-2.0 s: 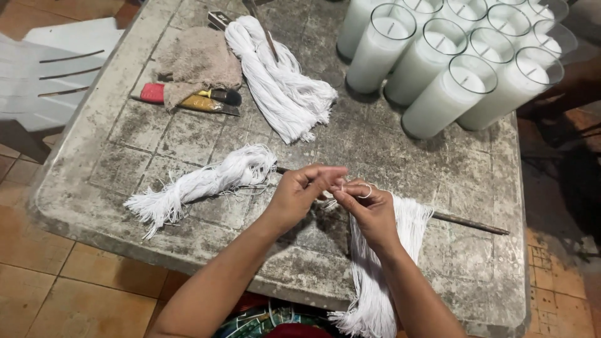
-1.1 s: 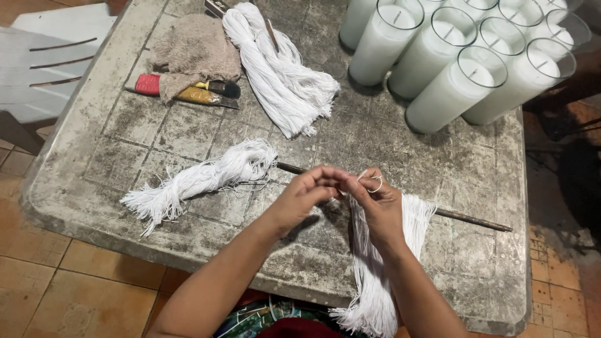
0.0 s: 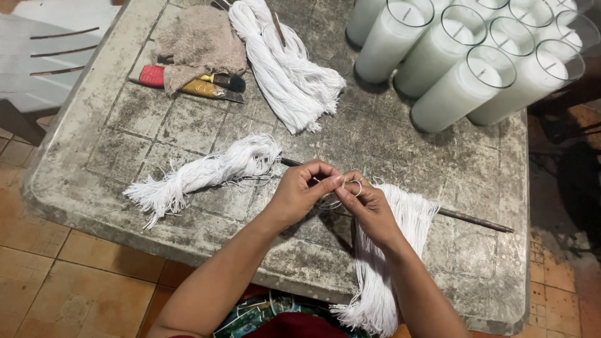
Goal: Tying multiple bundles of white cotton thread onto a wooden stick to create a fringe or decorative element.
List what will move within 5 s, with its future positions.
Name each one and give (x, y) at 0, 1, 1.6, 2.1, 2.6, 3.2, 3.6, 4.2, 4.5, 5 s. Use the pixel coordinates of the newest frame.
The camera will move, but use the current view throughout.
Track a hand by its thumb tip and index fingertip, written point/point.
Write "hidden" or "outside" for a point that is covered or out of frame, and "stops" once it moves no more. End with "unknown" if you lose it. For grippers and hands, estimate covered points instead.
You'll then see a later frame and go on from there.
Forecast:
white cotton thread strand: (343, 186) (342, 186) (357, 178) (377, 173) (361, 153) (371, 150) (373, 148) (379, 174) (371, 199) (358, 185)
left hand: (342, 180)/(342, 182) (339, 177)/(341, 177) (343, 190)/(346, 167) (323, 179)/(333, 184) (273, 131)/(284, 143) (290, 140)/(293, 133) (295, 148)/(295, 145) (371, 183)/(366, 180) (381, 205)/(379, 202) (368, 185)/(373, 179)
right hand: (337, 193)/(327, 195) (337, 193)/(328, 194) (345, 182)/(338, 179) (408, 157)/(407, 167) (439, 150)/(440, 160) (453, 149)/(449, 160) (453, 150)/(448, 162) (375, 176)/(382, 172) (372, 199)/(378, 192) (369, 188)/(373, 177)

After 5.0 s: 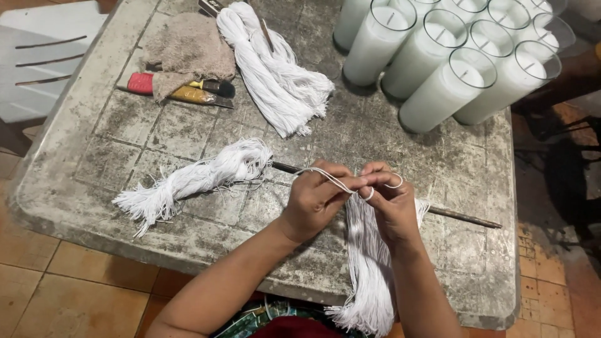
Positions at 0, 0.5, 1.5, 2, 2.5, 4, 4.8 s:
white cotton thread strand: (346, 187) (365, 185) (359, 176) (354, 179) (355, 180) (352, 181) (351, 183)
left hand: (355, 186)/(359, 180) (365, 193)/(357, 187) (354, 182)/(353, 177) (344, 168)/(346, 168) (349, 177)/(347, 176) (349, 182)/(347, 179) (347, 184)/(343, 182)
right hand: (357, 189)/(360, 178) (363, 176)/(364, 174) (365, 175)/(359, 179) (365, 177)/(358, 182) (358, 182)/(352, 172) (355, 182)/(354, 172) (352, 188)/(354, 182)

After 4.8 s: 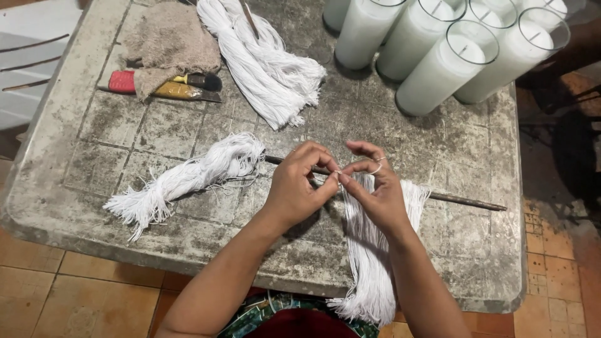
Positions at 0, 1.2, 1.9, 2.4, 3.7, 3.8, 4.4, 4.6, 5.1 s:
white cotton thread strand: (340, 174) (358, 168) (357, 179) (358, 178) (365, 173) (361, 175) (353, 178) stops
left hand: (336, 175)/(331, 173) (362, 185)/(363, 169) (348, 181)/(349, 184) (348, 186)/(351, 186) (343, 174)/(348, 165) (347, 176)/(352, 171) (344, 178)/(344, 178) (346, 177)/(345, 177) (343, 173)/(343, 163)
right hand: (341, 179)/(344, 172) (375, 162)/(356, 174) (367, 172)/(368, 190) (366, 173)/(374, 193) (389, 159)/(360, 142) (378, 164)/(346, 149) (364, 175)/(354, 208) (366, 177)/(360, 209) (367, 172)/(373, 200)

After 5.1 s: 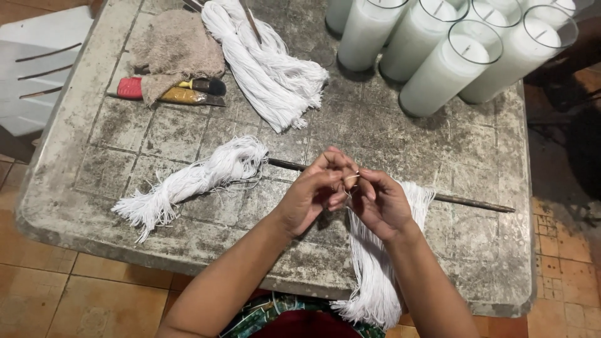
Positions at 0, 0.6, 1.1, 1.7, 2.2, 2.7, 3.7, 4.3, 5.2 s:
white cotton thread strand: (353, 178) (372, 175) (380, 172) (320, 191) (257, 171) (305, 169) (428, 163) (436, 160) (440, 160)
white cotton thread strand: hidden hidden hidden hidden hidden outside (321, 204) (358, 193) (352, 187)
left hand: (341, 172)/(342, 162) (358, 188)/(348, 165) (344, 189)/(342, 205) (231, 177)/(217, 151) (225, 183)/(223, 169) (227, 182)/(235, 175) (273, 223)/(285, 230) (290, 207)/(286, 205) (294, 201)/(286, 204)
right hand: (367, 172)/(374, 199) (402, 153)/(389, 151) (425, 149)/(401, 128) (301, 192)/(296, 190) (246, 191)/(247, 185) (312, 229)/(314, 211) (387, 174)/(396, 160) (404, 166)/(411, 159) (407, 162)/(416, 157)

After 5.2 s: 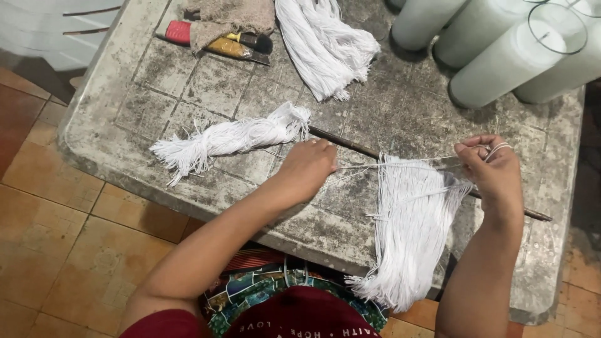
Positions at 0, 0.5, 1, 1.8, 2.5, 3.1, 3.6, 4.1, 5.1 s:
white cotton thread strand: (497, 149) (493, 151) (480, 145) (458, 166) (449, 168) (490, 139) (476, 155) (490, 172) (444, 150)
white cotton thread strand: (394, 164) (381, 181) (365, 180) (416, 149) (405, 144) (397, 116) (431, 159) (403, 161) (421, 147)
left hand: (332, 170)/(323, 172) (296, 187)/(292, 198) (316, 192)/(309, 192) (420, 156)/(415, 141) (404, 137)/(407, 129) (375, 110)/(370, 110) (418, 172)/(421, 171) (421, 163)/(427, 150) (415, 142)/(414, 140)
right hand: (459, 147)/(469, 143) (456, 149)/(466, 147) (414, 147)/(443, 125) (407, 154)/(415, 152) (402, 152)/(408, 149) (438, 136)/(449, 138) (422, 152)/(427, 143) (415, 180)/(429, 173) (424, 149)/(421, 151)

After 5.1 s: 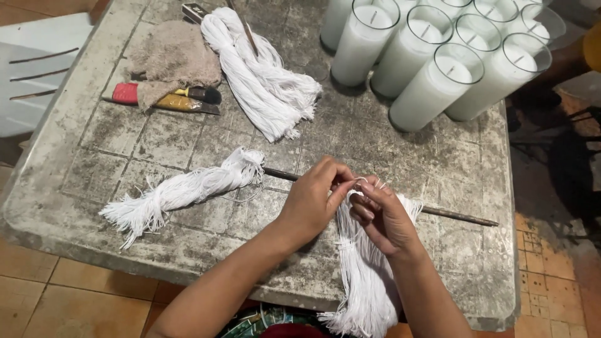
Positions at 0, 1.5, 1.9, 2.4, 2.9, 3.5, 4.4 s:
white cotton thread strand: (379, 185) (381, 187) (388, 178) (379, 188) (372, 189) (382, 187) (364, 195)
white cotton thread strand: (358, 186) (343, 180) (351, 182) (348, 187) (363, 184) (376, 189) (360, 198)
left hand: (350, 183)/(349, 181) (334, 166)/(333, 159) (342, 186)/(340, 174) (345, 188)/(345, 175) (355, 182)/(354, 177) (366, 196)/(352, 188) (344, 211)/(330, 227)
right hand: (362, 186)/(361, 188) (353, 182)/(348, 180) (361, 177)/(354, 168) (351, 196)/(347, 200) (384, 178)/(372, 186) (401, 174)/(373, 157) (393, 172)/(368, 152)

